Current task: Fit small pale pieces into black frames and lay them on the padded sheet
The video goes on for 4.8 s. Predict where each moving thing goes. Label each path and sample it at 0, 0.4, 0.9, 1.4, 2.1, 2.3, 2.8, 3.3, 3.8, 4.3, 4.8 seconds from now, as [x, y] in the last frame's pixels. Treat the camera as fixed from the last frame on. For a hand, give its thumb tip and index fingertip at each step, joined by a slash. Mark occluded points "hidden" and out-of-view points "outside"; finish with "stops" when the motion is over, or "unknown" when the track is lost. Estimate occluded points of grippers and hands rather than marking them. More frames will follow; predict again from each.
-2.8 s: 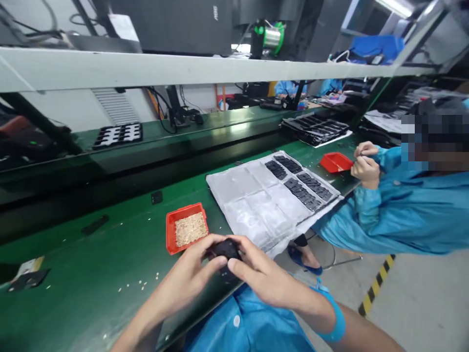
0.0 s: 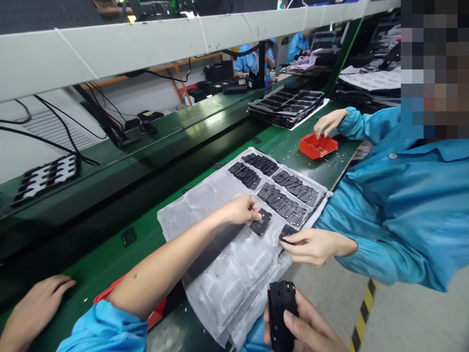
stack of black frames: hidden [277, 322] [279, 295] [296, 264] [286, 237] [293, 238] [288, 237] [295, 243] [293, 250] [292, 255] [286, 258]
flat black frame: hidden hidden hidden hidden hidden hidden hidden [275, 237] [270, 245] [266, 252] [261, 256]
left hand: [263, 219]/[256, 217] [271, 221]/[261, 218] [276, 228]/[268, 228] [276, 237]/[260, 233] [285, 231]/[273, 228] [278, 221]/[264, 221] [279, 226]/[267, 233] [267, 240]/[261, 243] [264, 259]/[254, 260] [261, 268]/[250, 275] [253, 268]/[244, 273]

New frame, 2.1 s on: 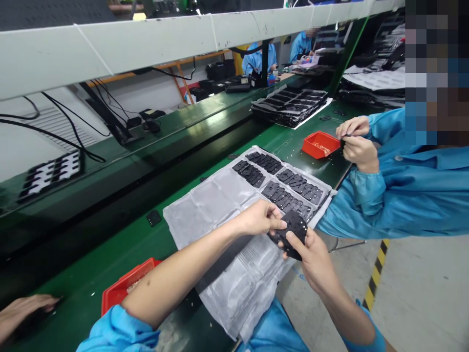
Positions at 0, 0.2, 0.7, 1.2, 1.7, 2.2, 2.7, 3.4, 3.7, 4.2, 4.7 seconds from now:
stack of black frames: [293, 234] [300, 235] [295, 233] [302, 239] [301, 245] [300, 250] [295, 253] [294, 259] [310, 248] [308, 249] [292, 231]
flat black frame: hidden hidden hidden [282, 233] [277, 241] [275, 247] [270, 251] [269, 257] [255, 219] hidden hidden
left hand: [291, 227]/[279, 225] [284, 217]/[270, 218] [286, 222]/[273, 229] [274, 236]/[268, 239] [272, 254]/[263, 255] [271, 262]/[260, 269] [262, 263]/[253, 267] [267, 260]/[255, 275] [252, 224]/[244, 232] [268, 228]/[263, 225] [281, 220]/[268, 221]
right hand: [285, 231]/[285, 225] [289, 227]/[292, 225] [287, 227]/[293, 226] [286, 234]/[296, 234] [282, 241]/[293, 237] [281, 245]/[293, 241] [274, 249]/[287, 247] [275, 254]/[288, 252] [301, 238]/[304, 248] [308, 243]/[307, 245] [287, 225]/[295, 222]

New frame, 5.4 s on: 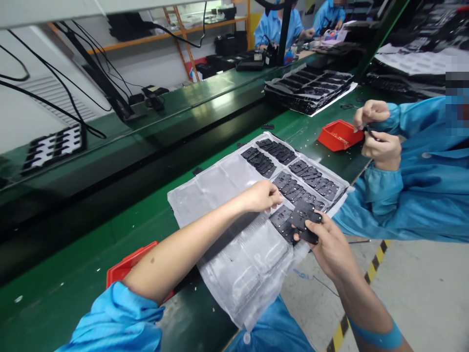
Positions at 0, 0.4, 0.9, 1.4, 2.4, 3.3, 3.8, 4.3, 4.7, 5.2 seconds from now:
stack of black frames: [306, 221] [307, 222] [304, 232] [299, 245] [296, 263] [323, 238] [305, 223] [298, 221] [295, 217] [292, 213]
flat black frame: hidden hidden [282, 207] [273, 221] [268, 237] hidden hidden hidden hidden hidden
left hand: [279, 199]/[274, 206] [271, 215]/[270, 213] [269, 211]/[270, 210] [271, 231]/[257, 235] [263, 239]/[252, 263] [275, 217]/[272, 213] [285, 202]/[280, 206] [280, 202]/[275, 203] [275, 205]/[268, 208] [277, 200]/[271, 201]
right hand: [303, 220]/[307, 213] [303, 221]/[307, 214] [298, 229]/[295, 227] [284, 247]/[287, 248] [280, 266]/[276, 251] [313, 229]/[316, 230] [295, 209]/[295, 211] [302, 214]/[298, 210] [292, 208]/[290, 209] [293, 208]/[295, 216]

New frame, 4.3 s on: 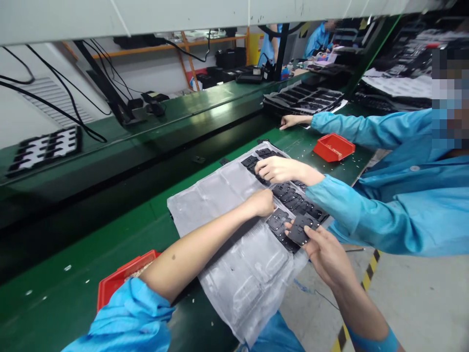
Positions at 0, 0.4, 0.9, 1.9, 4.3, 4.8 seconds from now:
stack of black frames: [300, 230] [297, 226] [295, 222] [288, 236] [286, 226] [286, 226]
left hand: [280, 210]/[275, 211] [276, 213]/[268, 216] [277, 208]/[271, 209] [270, 212]/[269, 211] unknown
right hand: [303, 222]/[298, 219] [293, 217]/[290, 217] [294, 217]/[295, 225] [297, 229]/[290, 223] [235, 274]/[227, 267] [265, 238]/[275, 216]

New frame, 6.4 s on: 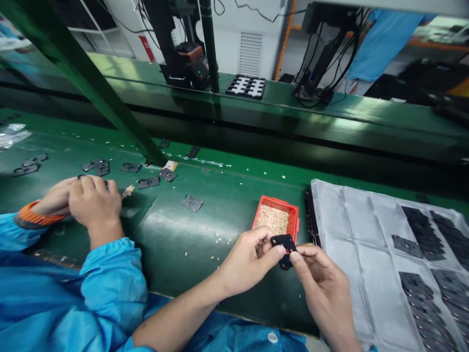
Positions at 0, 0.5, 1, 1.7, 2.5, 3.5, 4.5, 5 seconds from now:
black frame with side slots: [284, 249] [288, 255] [290, 247] [295, 255] [282, 221] [285, 231] [283, 229] [282, 219]
left hand: [285, 251]/[275, 257] [295, 258]/[288, 264] [291, 247]/[283, 256] [297, 256]/[288, 264] [274, 219]/[275, 230] [271, 226]/[269, 233] [268, 229]/[271, 233] [276, 217]/[274, 234]
right hand: [292, 256]/[289, 259] [306, 255]/[302, 255] [308, 255]/[304, 247] [312, 260]/[305, 256] [287, 224]/[285, 229] [293, 237]/[288, 241] [294, 233]/[290, 238] [307, 233]/[293, 218]

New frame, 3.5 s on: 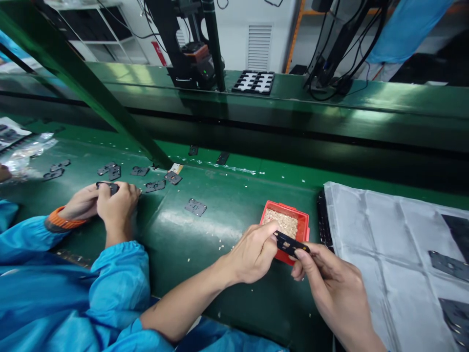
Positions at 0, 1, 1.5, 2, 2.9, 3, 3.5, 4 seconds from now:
black frame with side slots: [290, 245] [289, 241] [288, 230] [295, 239] [302, 256] [302, 258] [307, 267] [302, 272]
left hand: [275, 238]/[271, 247] [272, 240]/[275, 245] [280, 228]/[278, 246] [286, 243]/[290, 254] [295, 257]/[294, 273] [296, 258]/[295, 272] [300, 266]/[294, 286] [290, 258]/[284, 282]
right hand: [299, 253]/[294, 257] [302, 247]/[298, 252] [317, 247]/[301, 229] [308, 244]/[299, 241] [321, 252]/[313, 249] [321, 254]/[311, 249] [324, 259]/[314, 260] [322, 269]/[318, 274]

